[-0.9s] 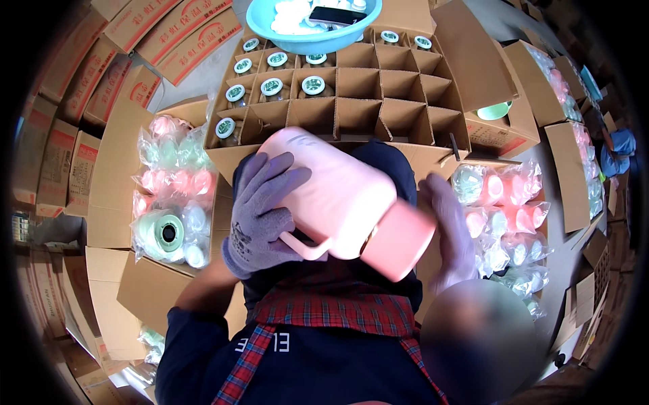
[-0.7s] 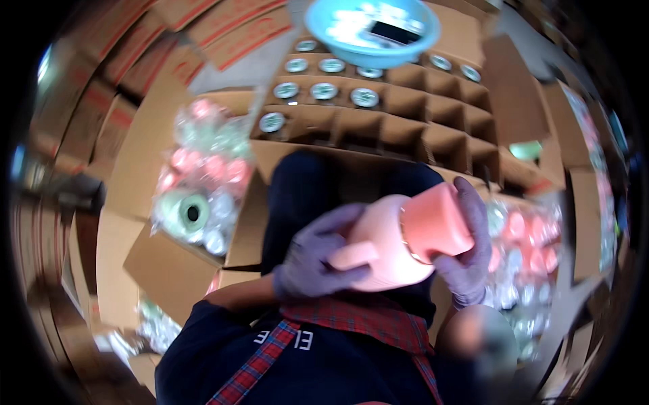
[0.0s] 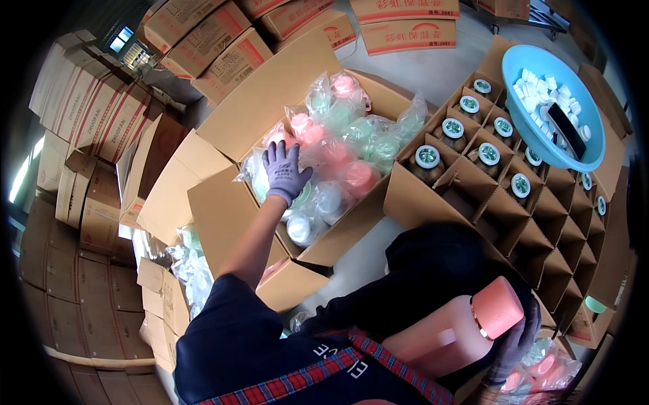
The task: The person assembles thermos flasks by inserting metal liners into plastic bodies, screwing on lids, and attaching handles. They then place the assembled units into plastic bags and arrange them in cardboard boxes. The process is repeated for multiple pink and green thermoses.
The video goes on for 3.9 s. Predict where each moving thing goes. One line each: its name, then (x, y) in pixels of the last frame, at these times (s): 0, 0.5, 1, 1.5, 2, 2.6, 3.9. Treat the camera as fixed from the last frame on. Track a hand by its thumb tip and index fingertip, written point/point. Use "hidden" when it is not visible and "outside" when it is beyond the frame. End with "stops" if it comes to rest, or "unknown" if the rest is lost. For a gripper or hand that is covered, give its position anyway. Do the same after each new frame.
pink thermos with gold ring: (451, 332) (475, 300) (482, 295) (472, 294) (437, 327) (437, 327) (417, 318)
clear plastic bag: (348, 88) (348, 88) (357, 92) (398, 68) (547, 209) (526, 221) (428, 299)
left hand: (312, 170)/(298, 145) (356, 114)/(344, 101) (351, 97)/(340, 90) (355, 69)/(364, 68) (471, 156)/(520, 78) (485, 180)/(496, 152) (332, 344)/(347, 340)
right hand: (525, 317)/(534, 302) (533, 264)/(522, 258) (536, 233)/(525, 249) (528, 242)/(516, 237) (566, 194)/(558, 196) (548, 226)/(550, 213) (407, 382)/(412, 375)

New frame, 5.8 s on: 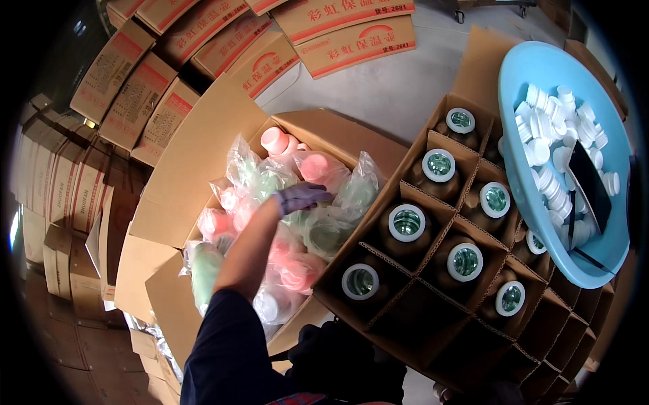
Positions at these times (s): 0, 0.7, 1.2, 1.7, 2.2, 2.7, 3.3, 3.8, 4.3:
pink thermos shell: (281, 145) (270, 148) (266, 143) hidden outside outside stops
pink thermos base with black center: hidden hidden (300, 151) hidden outside outside (490, 385) (494, 385) (475, 376)
left hand: (330, 195)/(329, 198) (286, 151)/(286, 144) (265, 139)/(269, 132) outside outside outside outside/(483, 365) outside/(510, 386) outside/(480, 362)
right hand: (490, 397)/(496, 380) (526, 359)/(534, 350) (521, 393)/(524, 372) unknown

